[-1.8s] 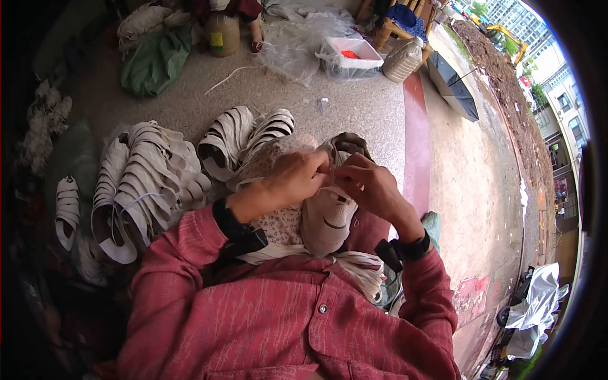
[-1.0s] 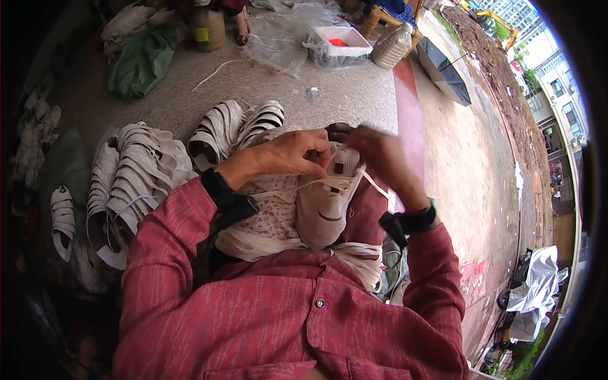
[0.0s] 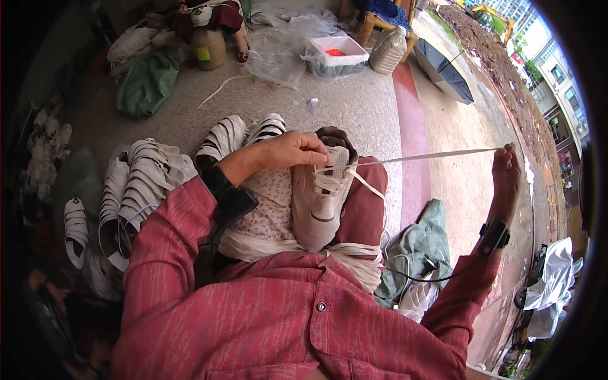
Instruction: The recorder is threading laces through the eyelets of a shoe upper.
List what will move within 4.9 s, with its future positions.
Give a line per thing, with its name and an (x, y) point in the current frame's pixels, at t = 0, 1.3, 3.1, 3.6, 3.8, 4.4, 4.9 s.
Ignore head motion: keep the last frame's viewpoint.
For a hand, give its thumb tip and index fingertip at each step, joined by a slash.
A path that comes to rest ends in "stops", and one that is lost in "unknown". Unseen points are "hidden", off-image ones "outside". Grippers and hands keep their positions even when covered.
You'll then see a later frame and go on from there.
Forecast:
white flat shoelace: (371, 163) (330, 181) (361, 181) (356, 185) (340, 183) (330, 184) (330, 184)
left hand: (325, 162)/(324, 166) (343, 148)/(341, 139) (338, 151)/(337, 156) (334, 157)/(339, 153) stops
right hand: (513, 148)/(511, 145) (346, 159)/(345, 143) (486, 212)/(486, 205) (431, 188)/(429, 180) (364, 180)/(363, 172) (345, 177)/(344, 172) (344, 176)/(343, 173)

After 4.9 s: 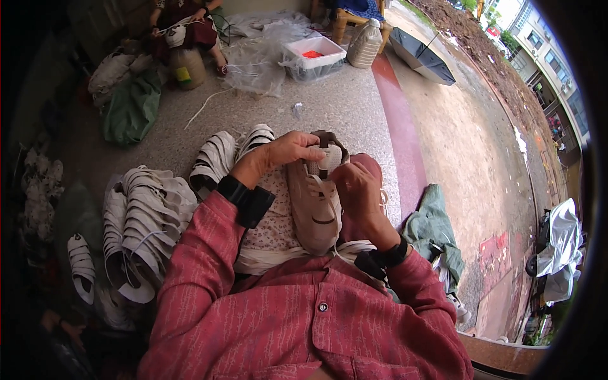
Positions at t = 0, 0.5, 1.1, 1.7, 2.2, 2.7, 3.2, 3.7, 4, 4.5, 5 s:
white flat shoelace: (325, 186) (322, 187) (323, 187) (324, 194) (337, 186) (321, 193) (317, 201) (318, 197) (317, 194) (338, 222) (328, 187)
left hand: (323, 156)/(330, 153) (324, 158)/(334, 150) (323, 158)/(328, 154) (322, 156)/(328, 153) (323, 155)/(328, 151) (319, 153)/(320, 146) (314, 173)/(312, 168) (312, 174)/(313, 163) (317, 166)/(305, 164) (332, 278)/(322, 269) (307, 183)/(315, 172)
right hand: (338, 177)/(336, 174) (340, 180)/(336, 173) (338, 176)/(334, 173) (323, 178)/(314, 170) unknown

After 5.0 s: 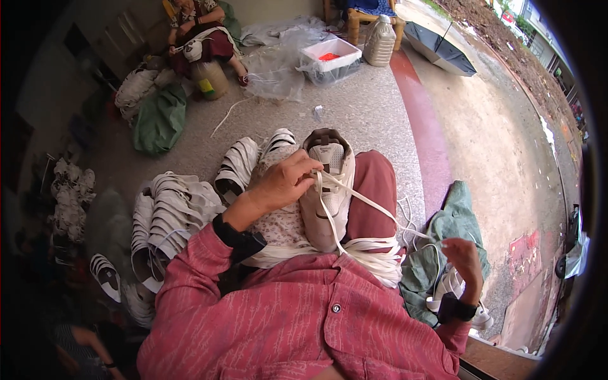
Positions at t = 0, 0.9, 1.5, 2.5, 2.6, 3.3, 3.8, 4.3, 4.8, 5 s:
white flat shoelace: (337, 184) (336, 188) (301, 173) (330, 182) (330, 182) (331, 185) (331, 190) (327, 188) (328, 187) (339, 169)
left hand: (313, 180)/(320, 169) (315, 187)/(321, 184) (137, 171)/(153, 169) (315, 174)/(317, 169) (315, 175)/(317, 170) (320, 172)/(319, 169) (325, 174)/(324, 171) (325, 171)/(328, 136) (327, 173)/(334, 144) (325, 155)/(327, 144)
right hand: (443, 248)/(443, 244) (443, 378)/outside (344, 187)/(355, 190) (343, 195)/(335, 202) (343, 194)/(335, 201) (339, 199)/(332, 206) (332, 216)/(328, 216) (351, 179)/(348, 173) (342, 179)/(339, 170) (403, 143)/(396, 138)

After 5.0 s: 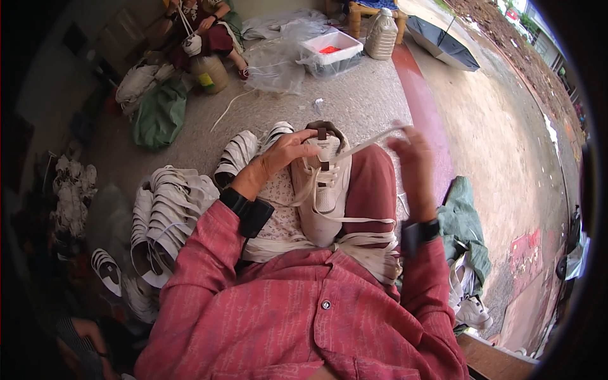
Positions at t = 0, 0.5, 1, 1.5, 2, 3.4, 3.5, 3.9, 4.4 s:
white flat shoelace: (334, 161) (342, 161) (345, 160) (337, 165) (327, 162) (342, 169) (341, 169) (319, 150) (325, 161)
left hand: (319, 147)/(323, 136) (320, 144)/(321, 140) (318, 150)/(318, 130) (303, 162)/(308, 161) (248, 196)/(241, 202) (333, 162)/(334, 156) (330, 160)/(331, 155) (199, 67)/(197, 67) (301, 150)/(306, 137)
right hand: (401, 136)/(394, 131) (474, 147)/(470, 145) (448, 165)/(444, 159) (468, 171)/(465, 164) (423, 148)/(419, 147) (343, 162)/(342, 144) (343, 163)/(342, 145) (340, 158)/(340, 147) (353, 169)/(346, 160)

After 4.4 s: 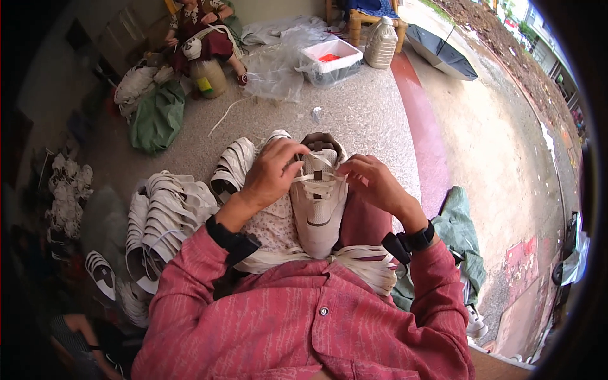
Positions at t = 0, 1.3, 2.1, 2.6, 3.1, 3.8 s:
white flat shoelace: (322, 174) (301, 177) (290, 166) (317, 169) (319, 173) (315, 154)
left hand: (299, 162)/(304, 149) (280, 202)/(274, 191) (320, 160)/(310, 137) (113, 185)/(111, 189) (317, 185)/(347, 125) (268, 160)/(297, 171)
right hand: (350, 181)/(344, 173) (320, 161)/(321, 158) (337, 164)/(339, 162) (336, 163)/(336, 145) (340, 165)/(337, 158) (329, 167)/(334, 161)

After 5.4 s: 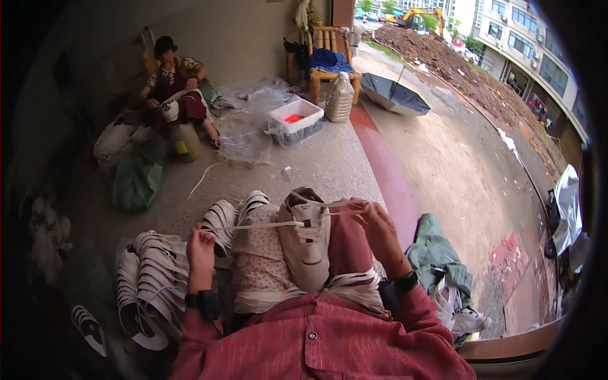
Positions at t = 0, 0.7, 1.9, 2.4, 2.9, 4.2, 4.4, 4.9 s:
left hand: (196, 227)/(202, 224) (176, 241)/(180, 234) (245, 221)/(252, 215) (178, 233)/(183, 227) (161, 237)/(164, 229) (290, 223)/(287, 230) (297, 219)/(294, 223) (298, 220)/(299, 206)
right hand: (371, 208)/(360, 208) (418, 226)/(413, 224) (432, 229)/(430, 226) (428, 231)/(426, 228) (423, 233)/(422, 232) (301, 227)/(303, 227) (307, 226)/(312, 226) (311, 219)/(312, 217)

